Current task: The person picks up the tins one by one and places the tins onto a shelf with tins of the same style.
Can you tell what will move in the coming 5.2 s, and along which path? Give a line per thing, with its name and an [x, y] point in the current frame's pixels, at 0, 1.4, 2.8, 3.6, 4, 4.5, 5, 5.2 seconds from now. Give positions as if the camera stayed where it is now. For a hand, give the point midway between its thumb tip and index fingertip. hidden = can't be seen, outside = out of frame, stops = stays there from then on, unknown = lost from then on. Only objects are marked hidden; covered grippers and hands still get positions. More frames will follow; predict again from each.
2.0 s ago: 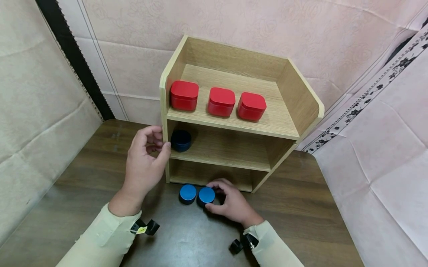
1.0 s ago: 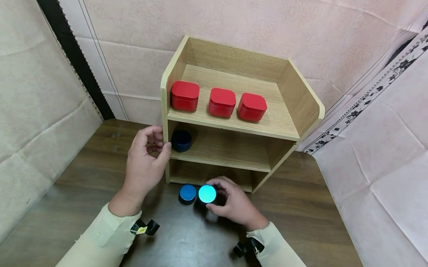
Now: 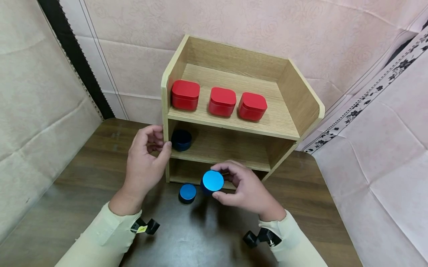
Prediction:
round blue tin: [213, 182] [215, 149] [211, 142] stops
right hand: [211, 183] [214, 147] [209, 142] [213, 140] [215, 143] [214, 154] [208, 173] [205, 180]

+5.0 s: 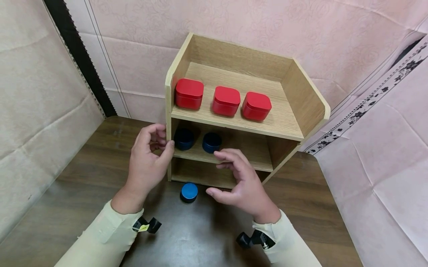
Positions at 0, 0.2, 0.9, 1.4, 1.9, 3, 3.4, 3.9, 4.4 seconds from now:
right hand: [210, 173] [207, 180] [198, 187] [196, 187] [195, 188] [190, 193] stops

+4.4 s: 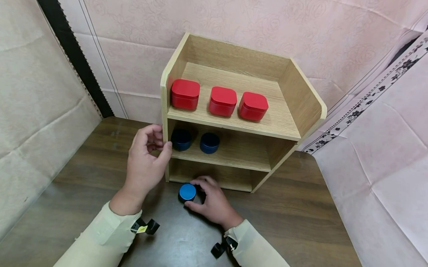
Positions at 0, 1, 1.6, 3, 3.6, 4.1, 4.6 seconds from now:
round blue tin: [187, 194] [190, 193] [192, 191] [214, 174] [228, 154] [231, 146] [230, 146]
right hand: [186, 193] [188, 193] [190, 191] [212, 174] [227, 153] [231, 146] [231, 145]

